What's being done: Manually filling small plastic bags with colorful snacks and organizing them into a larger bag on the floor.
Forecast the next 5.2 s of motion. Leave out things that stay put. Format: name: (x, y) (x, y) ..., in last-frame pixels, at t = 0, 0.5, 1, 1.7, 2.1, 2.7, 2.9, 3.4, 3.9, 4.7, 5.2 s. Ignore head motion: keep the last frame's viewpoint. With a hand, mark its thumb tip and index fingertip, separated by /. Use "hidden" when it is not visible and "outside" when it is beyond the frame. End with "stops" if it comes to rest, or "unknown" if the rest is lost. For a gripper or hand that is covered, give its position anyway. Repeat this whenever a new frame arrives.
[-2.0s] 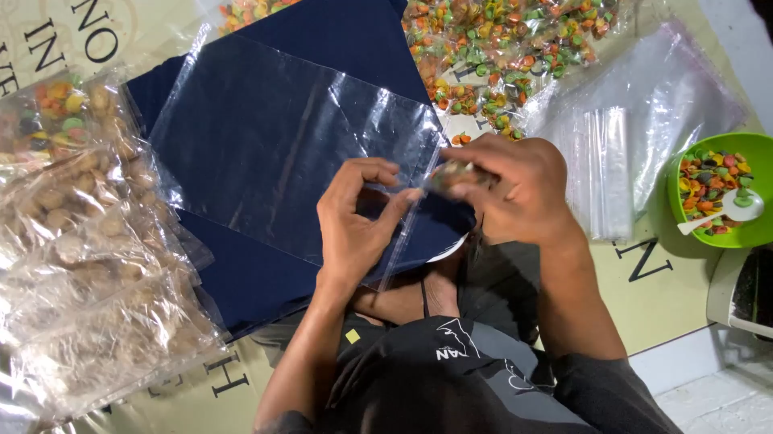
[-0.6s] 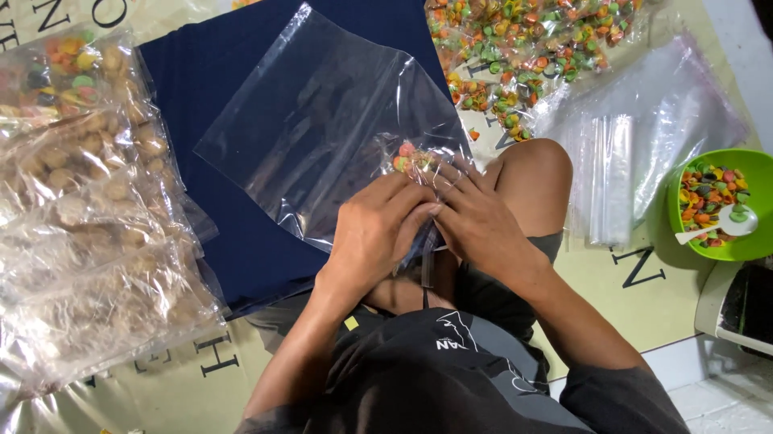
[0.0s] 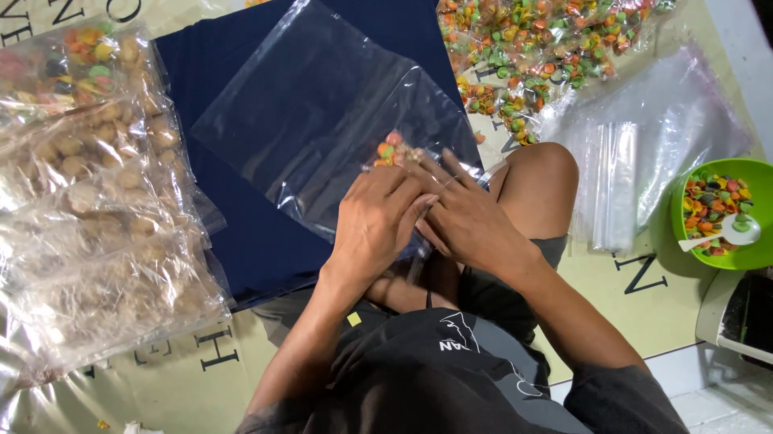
large clear zip bag: (332, 127) (326, 127) (325, 126) (318, 119) (331, 126) (335, 134) (339, 131) (338, 130) (384, 151) (402, 177) (408, 175)
small packet of colorful snacks, mostly orange: (394, 152) (395, 133) (381, 111) (369, 106) (397, 126) (345, 108) (352, 76) (346, 43) (383, 90) (357, 89) (355, 74)
left hand: (440, 194)/(426, 193) (398, 252)/(398, 220) (427, 240)/(407, 204) (431, 148)/(431, 143) (427, 151)/(436, 152) (456, 167)/(466, 156) (470, 171)/(463, 151) (411, 262)/(377, 185) (418, 275)/(427, 258) (394, 208)/(386, 182) (368, 144)/(339, 96)
right hand: (411, 215)/(409, 189) (400, 199)/(390, 153) (402, 172)/(377, 129) (393, 180)/(374, 135) (423, 208)/(411, 169) (363, 181)/(346, 135) (352, 158)/(348, 100) (371, 115)/(344, 63) (386, 173)/(386, 118) (372, 173)/(368, 117) (375, 165)/(365, 110)

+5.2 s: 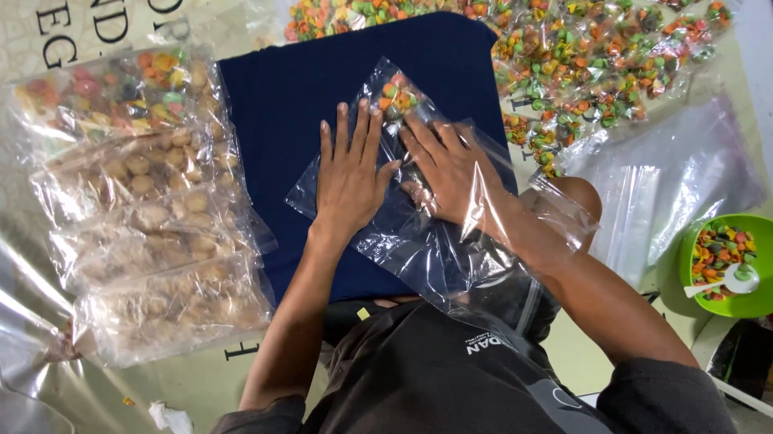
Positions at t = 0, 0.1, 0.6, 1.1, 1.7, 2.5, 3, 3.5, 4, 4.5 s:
large clear zip bag: (435, 199) (435, 199) (431, 177) (413, 164) (382, 169) (400, 173) (404, 171) (422, 173) (410, 175) (410, 175)
small packet of colorful snacks, mostly orange: (397, 95) (397, 93) (383, 73) (335, 82) stops
small packet of colorful snacks, yellow and green: hidden hidden hidden hidden hidden (493, 117) (498, 112) (570, 125) (511, 209) (495, 205)
left hand: (400, 163)/(379, 114) (400, 162)/(381, 114) (399, 150)/(381, 105) (372, 139)/(340, 98) (387, 154)/(379, 129) (468, 218)/(454, 200) (471, 215)/(456, 198) (494, 213)/(488, 183) (509, 192)/(510, 182) (476, 187)/(490, 182)
right hand: (404, 186)/(402, 131) (406, 180)/(400, 124) (396, 155)/(391, 106) (479, 213)/(467, 168) (555, 152)/(566, 127) (504, 92)/(523, 98) (504, 96)/(504, 100) (634, 103)/(632, 105) (575, 159)/(546, 170) (520, 187)/(509, 178)

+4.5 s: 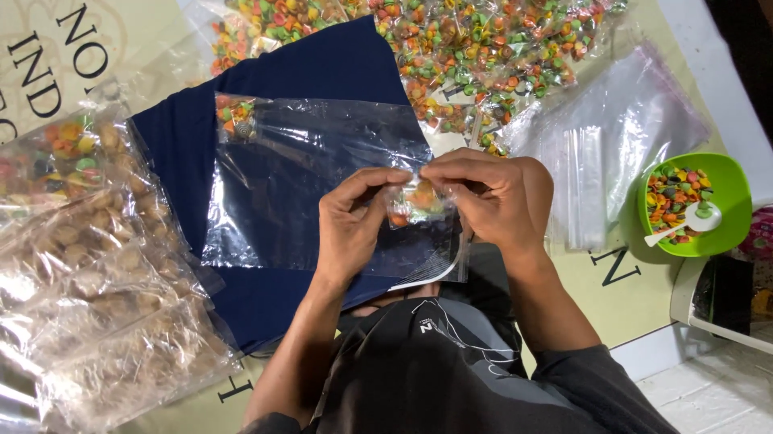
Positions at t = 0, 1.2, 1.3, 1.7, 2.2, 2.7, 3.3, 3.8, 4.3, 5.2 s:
large clear zip bag: (326, 187) (326, 185) (328, 186) (332, 186) (330, 188) (333, 196) (321, 202) (326, 194) (310, 187) (332, 177)
small packet of colorful snacks, yellow and green: (415, 200) (501, 158) (493, 168) (484, 181) (457, 207) (400, 212) (294, 230) (269, 213) (213, 185) (199, 171)
left hand: (395, 186)/(406, 179) (436, 211)/(410, 204) (431, 209)/(412, 206) (429, 214)/(415, 219) (392, 192)/(394, 206) (422, 229)/(409, 227) (414, 247)/(402, 237) (415, 255)/(404, 252) (391, 253)/(374, 230) (339, 229)/(286, 196)
right hand: (438, 177)/(424, 170) (511, 160)/(521, 147) (503, 172)/(507, 162) (497, 191)/(491, 177) (462, 214)/(470, 194) (438, 212)/(426, 211) (376, 244)/(346, 201) (351, 228)/(314, 213) (298, 212)/(258, 183) (294, 188)/(253, 160)

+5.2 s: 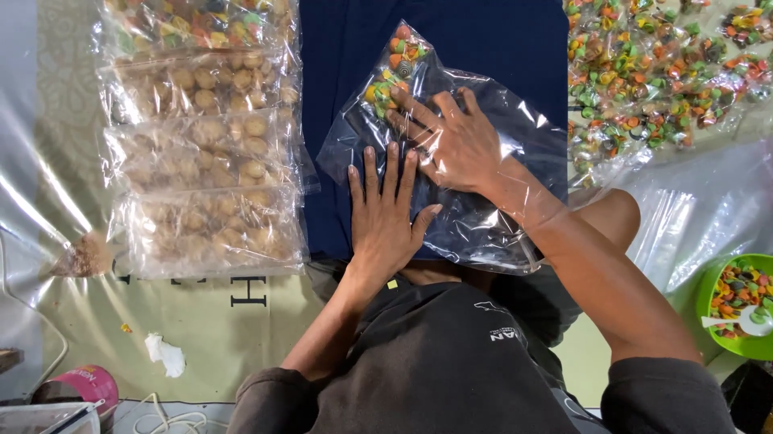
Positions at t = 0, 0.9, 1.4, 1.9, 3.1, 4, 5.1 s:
large clear zip bag: (453, 157) (454, 166) (461, 171) (459, 167) (442, 170) (462, 179) (467, 193)
small packet of colorful snacks, yellow and green: (384, 93) (393, 121) stops
large filled bag of colorful snacks: (187, 24) (187, 24) (187, 24) (187, 24) (316, 18) (386, 31) (386, 31)
left hand: (441, 206)/(412, 154) (442, 208)/(409, 155) (440, 220)/(409, 176) (430, 220)/(403, 171) (437, 240)/(427, 192) (442, 234)/(423, 194) (458, 205)/(438, 166)
right hand: (416, 150)/(393, 109) (496, 241)/(493, 185) unknown

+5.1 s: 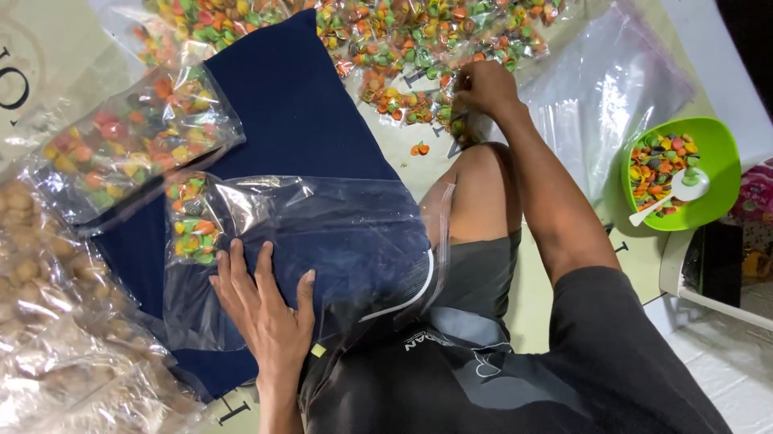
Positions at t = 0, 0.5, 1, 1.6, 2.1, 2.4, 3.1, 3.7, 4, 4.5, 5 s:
large clear zip bag: (308, 259) (308, 257) (308, 259) (311, 268) (312, 260) (309, 263) (315, 276) (325, 280) (315, 293) (306, 305) (303, 294)
small packet of colorful snacks, orange and green: (460, 123) (436, 119) (427, 114) (472, 155) (486, 191) (473, 238) (427, 272) (353, 290) (331, 287) (289, 306) (264, 297)
left hand: (310, 272)/(268, 248) (310, 271)/(269, 245) (311, 270)/(270, 246) (356, 282)/(326, 257) (418, 248)/(408, 248) (407, 249)/(407, 248) (419, 274)/(418, 271) (449, 311)/(448, 309) (440, 329)/(445, 321) (435, 332)/(437, 330) (441, 332)/(438, 324)
right hand: (466, 97)/(463, 89) (430, 104)/(426, 92) (429, 111)/(436, 108) (495, 160)/(499, 157) (507, 191)/(511, 152) (496, 236)/(491, 214) (424, 260)/(410, 257) (382, 288)/(374, 264) (350, 277)/(337, 271) (328, 302)/(294, 298) (298, 306)/(256, 287)

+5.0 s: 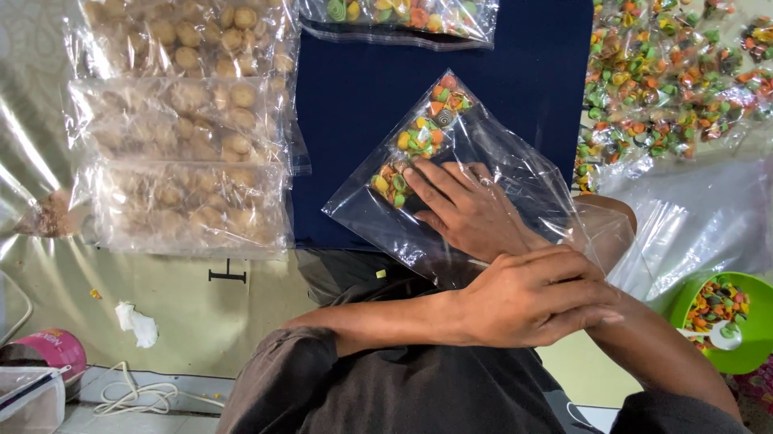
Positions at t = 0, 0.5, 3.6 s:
large clear zip bag: (477, 199) (502, 205) (471, 202)
small packet of colorful snacks, orange and green: (393, 183) (395, 185) (364, 187)
left hand: (612, 304)/(606, 297) (415, 213)/(375, 152) unknown
right hand: (415, 212)/(403, 170) (427, 232)/(405, 190) (422, 211)/(405, 160)

